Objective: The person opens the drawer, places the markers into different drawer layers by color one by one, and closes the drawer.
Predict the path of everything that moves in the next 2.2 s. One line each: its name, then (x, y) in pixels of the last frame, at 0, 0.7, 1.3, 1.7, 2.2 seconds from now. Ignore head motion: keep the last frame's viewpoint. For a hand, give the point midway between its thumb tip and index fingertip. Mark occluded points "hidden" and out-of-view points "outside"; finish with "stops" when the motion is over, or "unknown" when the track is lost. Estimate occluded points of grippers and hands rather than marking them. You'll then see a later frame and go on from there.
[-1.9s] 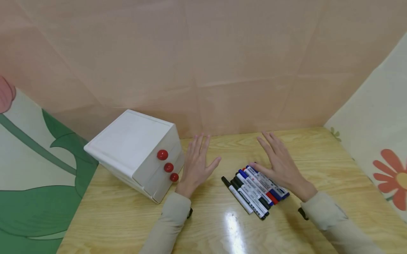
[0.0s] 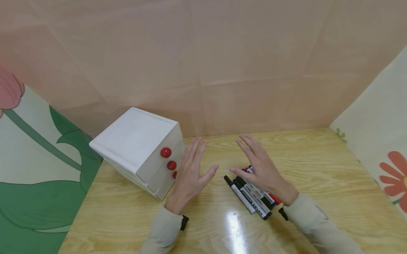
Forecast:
left hand: (219, 154) (213, 155) (202, 154) (191, 156) (175, 156)
right hand: (241, 155) (232, 154) (226, 154) (222, 154) (216, 154)

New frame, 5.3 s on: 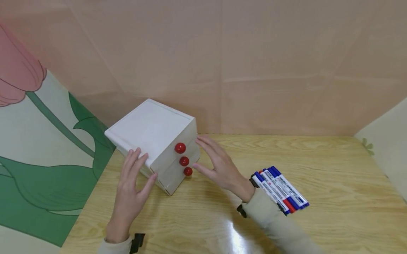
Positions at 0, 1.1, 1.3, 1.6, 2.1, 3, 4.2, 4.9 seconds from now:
right hand: (202, 152) (191, 153) (190, 152) (189, 151) (187, 149) (186, 149) (187, 151) (188, 153)

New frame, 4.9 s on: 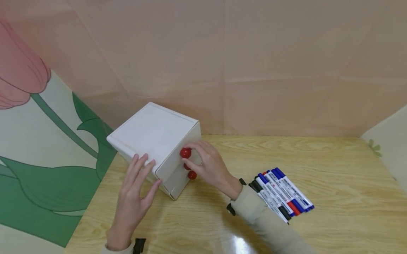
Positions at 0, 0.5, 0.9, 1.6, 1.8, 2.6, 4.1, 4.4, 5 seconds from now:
white top drawer with red knob: (182, 151) (184, 152) (186, 154) (190, 156) (191, 156) (195, 158) (207, 165) (209, 166) (212, 167)
right hand: (191, 154) (193, 155) (196, 157) (200, 160) (201, 160) (204, 162) (218, 168) (219, 169) (223, 171)

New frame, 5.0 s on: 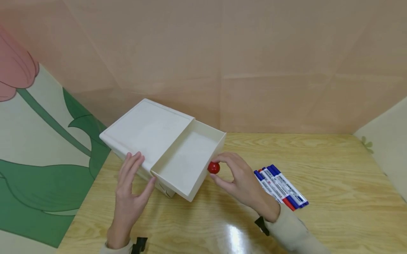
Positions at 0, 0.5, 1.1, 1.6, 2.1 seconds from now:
right hand: (219, 169) (223, 170) (224, 170) (233, 175) (246, 186)

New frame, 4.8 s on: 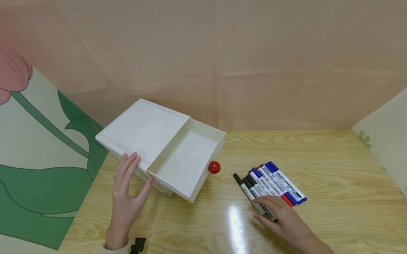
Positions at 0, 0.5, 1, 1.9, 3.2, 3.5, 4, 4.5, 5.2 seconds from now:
right hand: (262, 209) (263, 209) (265, 208) (261, 209) (264, 197) (264, 196) (264, 203) (265, 202) (265, 199)

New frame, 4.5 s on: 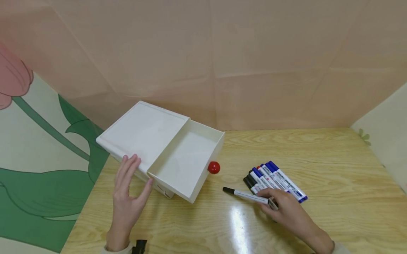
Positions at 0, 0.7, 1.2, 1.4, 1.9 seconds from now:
white marker with black cap: (247, 195) (247, 195) (247, 192) (249, 189) (250, 184)
right hand: (265, 202) (266, 198) (270, 190) (271, 187) (274, 179)

